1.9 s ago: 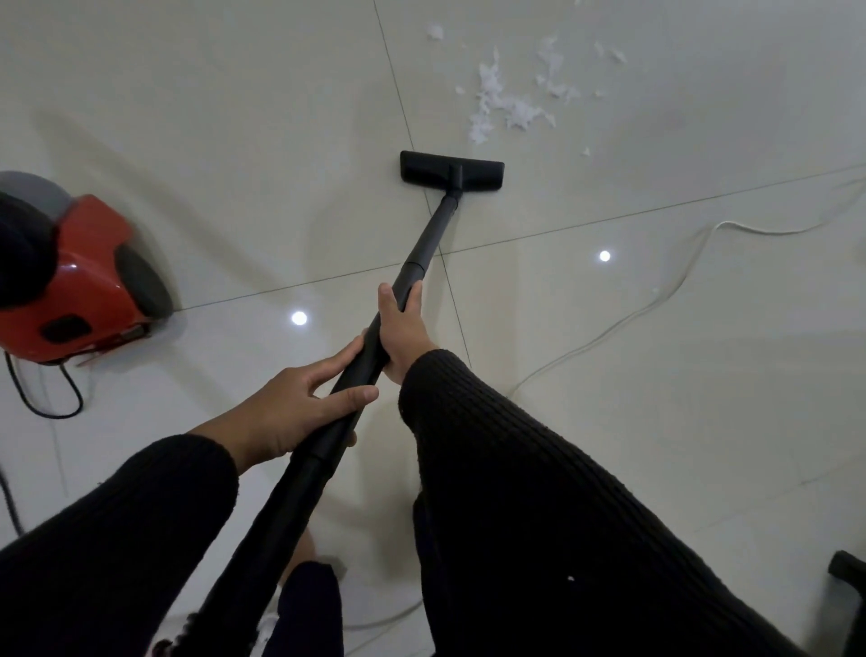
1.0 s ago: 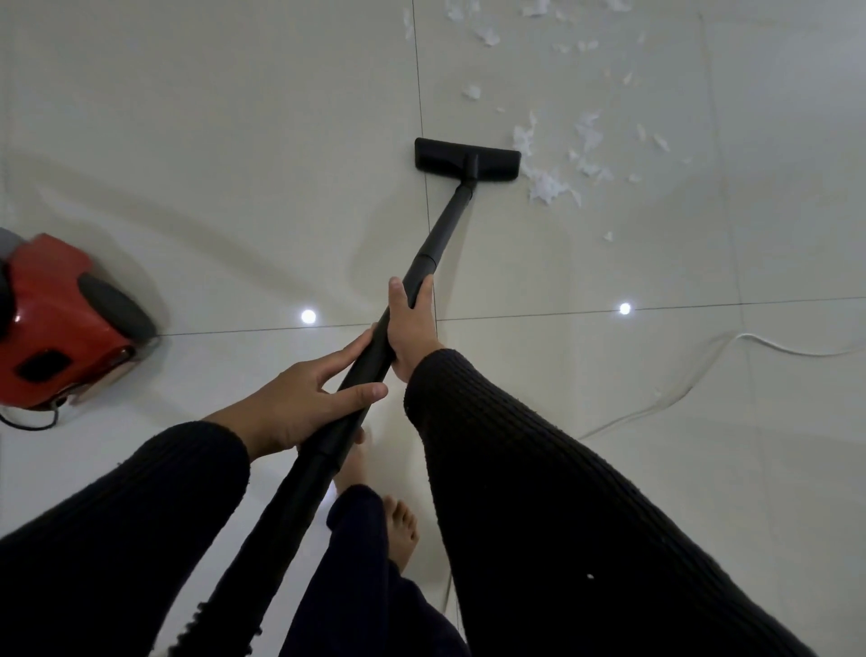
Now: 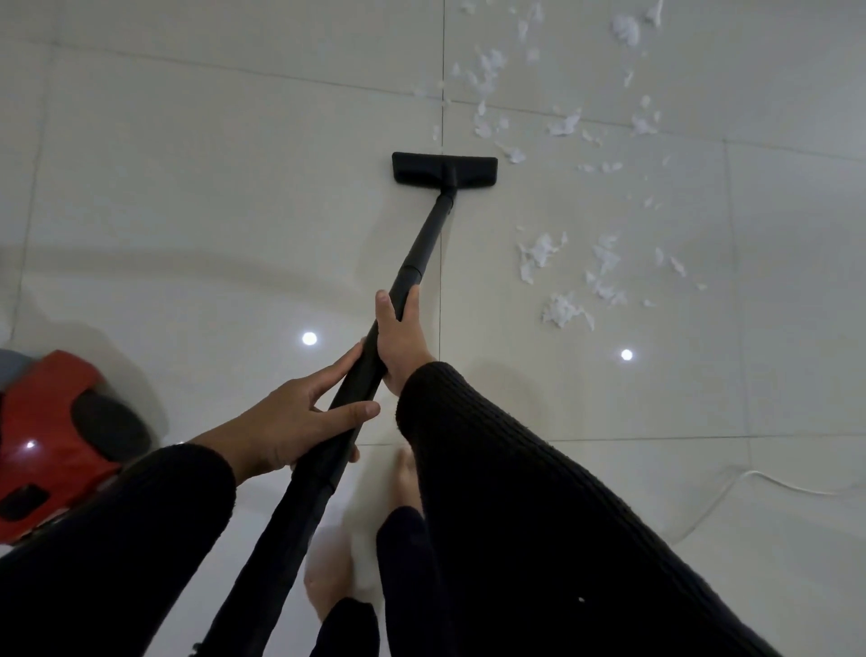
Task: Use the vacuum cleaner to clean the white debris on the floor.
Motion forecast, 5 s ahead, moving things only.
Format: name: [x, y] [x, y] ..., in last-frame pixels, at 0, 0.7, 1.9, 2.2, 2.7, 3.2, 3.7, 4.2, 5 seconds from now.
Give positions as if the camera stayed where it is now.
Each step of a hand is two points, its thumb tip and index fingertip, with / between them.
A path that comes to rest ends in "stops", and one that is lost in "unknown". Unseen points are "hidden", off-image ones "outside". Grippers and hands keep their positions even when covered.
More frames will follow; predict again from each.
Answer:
black vacuum wand with floor nozzle: [398, 298] [383, 168] outside outside outside outside outside outside outside
left hand: [384, 401]/[377, 330] [365, 235]/[358, 183] outside outside outside outside outside outside outside
right hand: [377, 293]/[412, 286] [364, 174]/[400, 181] outside/[406, 17] outside outside outside outside outside outside

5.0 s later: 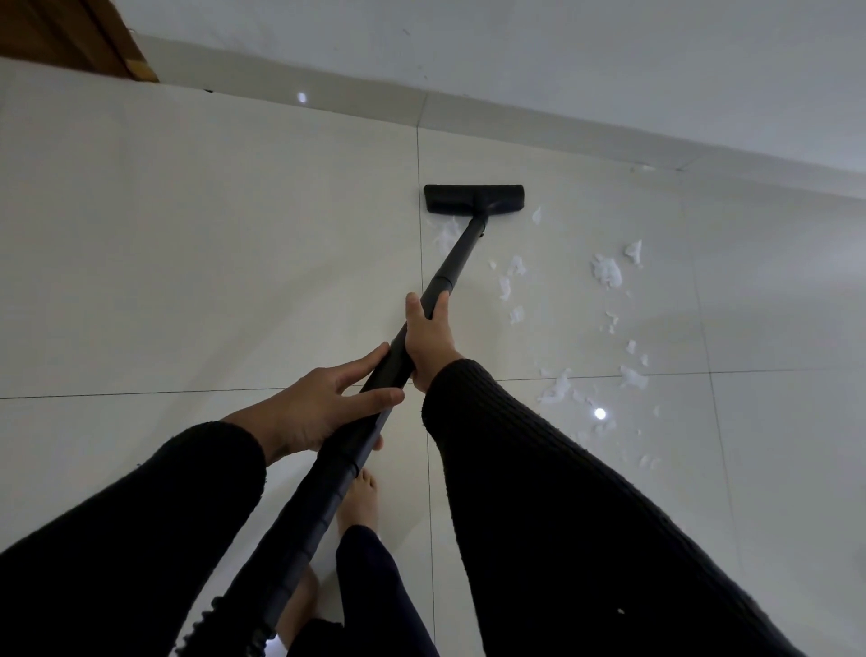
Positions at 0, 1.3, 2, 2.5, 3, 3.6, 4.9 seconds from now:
black vacuum wand with floor nozzle: [428, 303] [474, 439] [494, 563] outside outside outside outside
left hand: [408, 393]/[399, 339] [473, 581]/[450, 494] outside/[469, 635] outside outside outside outside
right hand: [405, 293]/[440, 290] [448, 416]/[478, 400] [466, 529]/[491, 499] [455, 628]/[484, 586] outside/[506, 654] outside outside

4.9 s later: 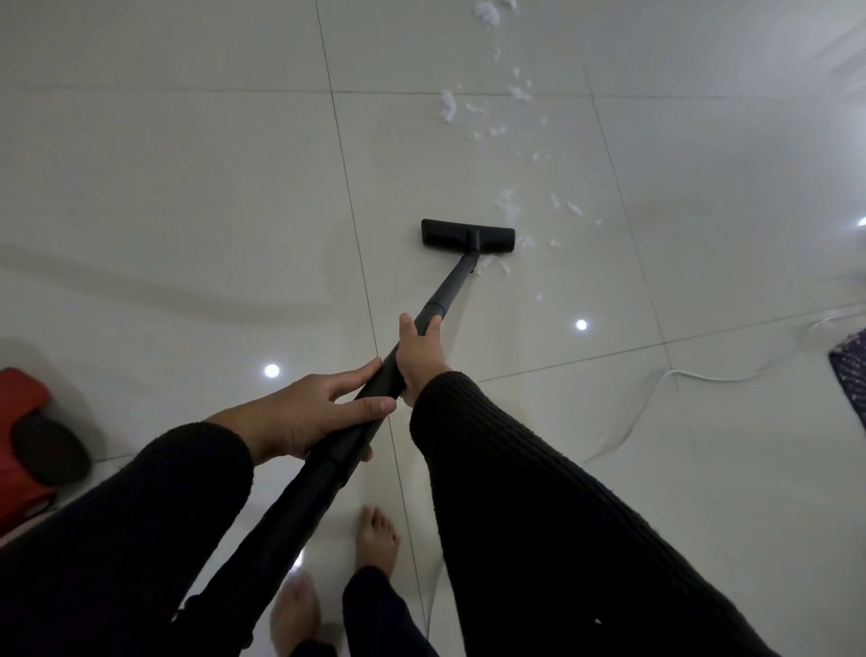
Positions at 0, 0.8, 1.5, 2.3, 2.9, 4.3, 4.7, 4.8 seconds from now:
black vacuum wand with floor nozzle: [422, 322] [435, 429] [464, 430] [502, 356] [488, 270] [469, 86] [440, 25] [433, 12]
left hand: [401, 402]/[391, 355] [396, 543]/[405, 472] [440, 535]/[433, 468] [510, 439]/[486, 391] [497, 332]/[476, 297] [488, 93]/[460, 104] [449, 36]/[428, 37] [440, 21]/[420, 24]
right hand: [401, 316]/[435, 317] [413, 407]/[442, 405] [443, 414]/[473, 409] [478, 347]/[500, 341] [464, 268]/[486, 267] [446, 102]/[465, 112] [420, 39]/[440, 53] [413, 27]/[435, 42]

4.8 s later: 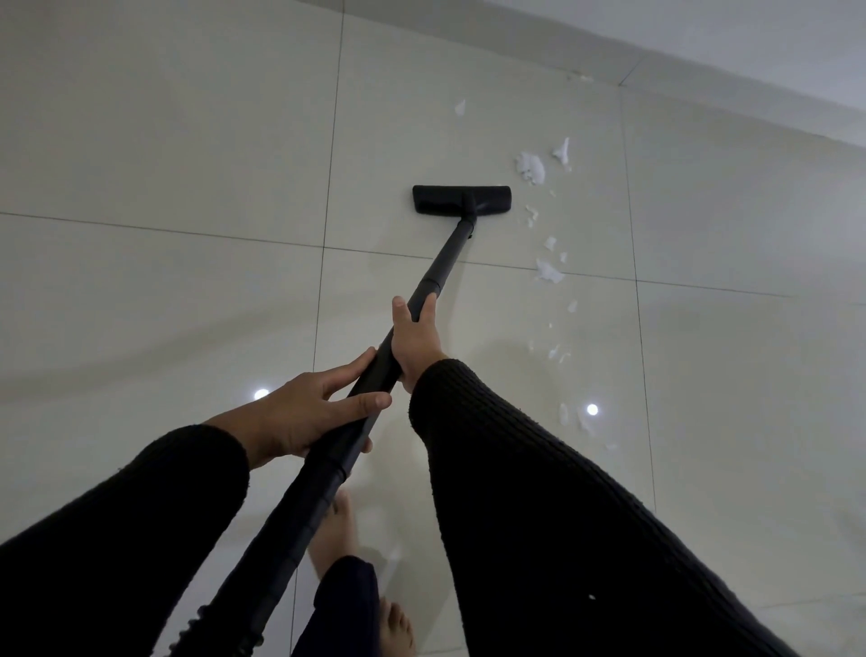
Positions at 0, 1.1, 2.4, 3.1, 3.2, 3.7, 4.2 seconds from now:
black vacuum wand with floor nozzle: [415, 305] [426, 123] [480, 32] [495, 59] [499, 64] [516, 113] [529, 166]
left hand: [394, 397]/[384, 346] [417, 148]/[401, 145] [467, 33]/[455, 42] [476, 55]/[468, 64] [479, 61]/[471, 69] [501, 122]/[488, 124] [522, 192]/[506, 186]
right hand: [392, 298]/[428, 294] [405, 134]/[437, 145] [461, 46]/[487, 66] [475, 74]/[503, 98] [478, 80]/[507, 102] [493, 122]/[520, 142] [505, 170]/[532, 183]

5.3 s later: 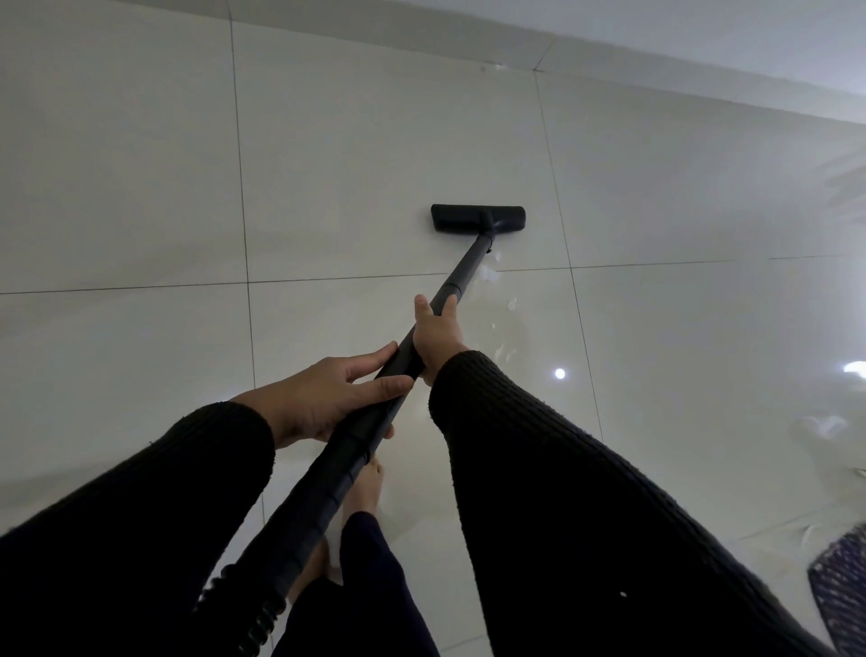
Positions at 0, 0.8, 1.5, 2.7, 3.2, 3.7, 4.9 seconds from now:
black vacuum wand with floor nozzle: [436, 306] [463, 427] [477, 539] outside outside outside outside
left hand: [413, 380]/[404, 341] [458, 548]/[438, 479] outside/[448, 604] outside outside outside outside
right hand: [415, 297]/[450, 295] [437, 404]/[470, 391] [449, 499]/[484, 480] outside/[536, 626] outside outside outside

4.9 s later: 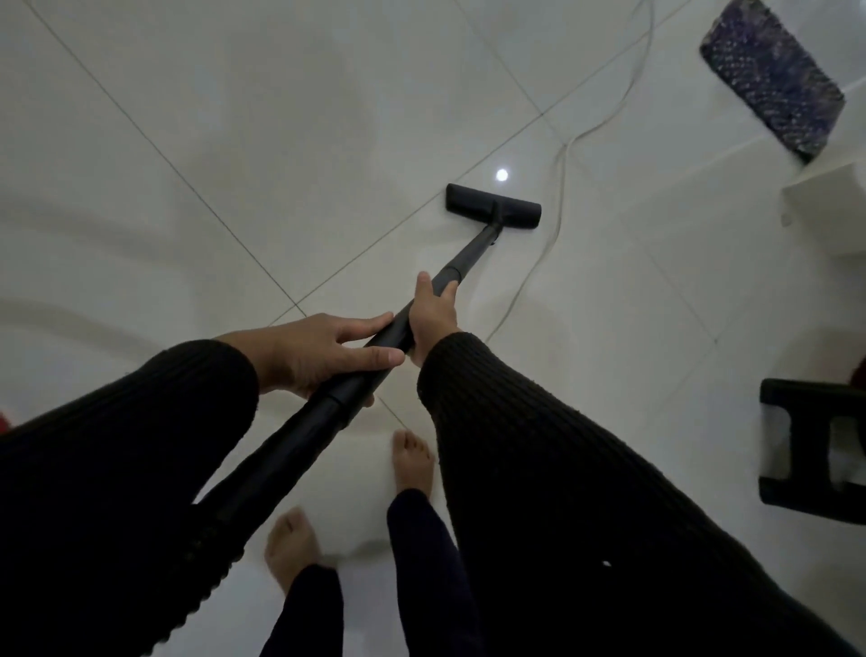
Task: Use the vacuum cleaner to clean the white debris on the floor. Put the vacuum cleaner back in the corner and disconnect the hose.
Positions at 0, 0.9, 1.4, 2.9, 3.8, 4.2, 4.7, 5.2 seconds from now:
black vacuum wand with floor nozzle: [430, 294] [142, 321] [21, 253] outside outside outside outside outside
left hand: [407, 357]/[401, 314] [72, 378]/[126, 291] outside unknown
right hand: [417, 274]/[451, 284] [145, 289]/[185, 249] [32, 266]/outside outside outside outside outside outside

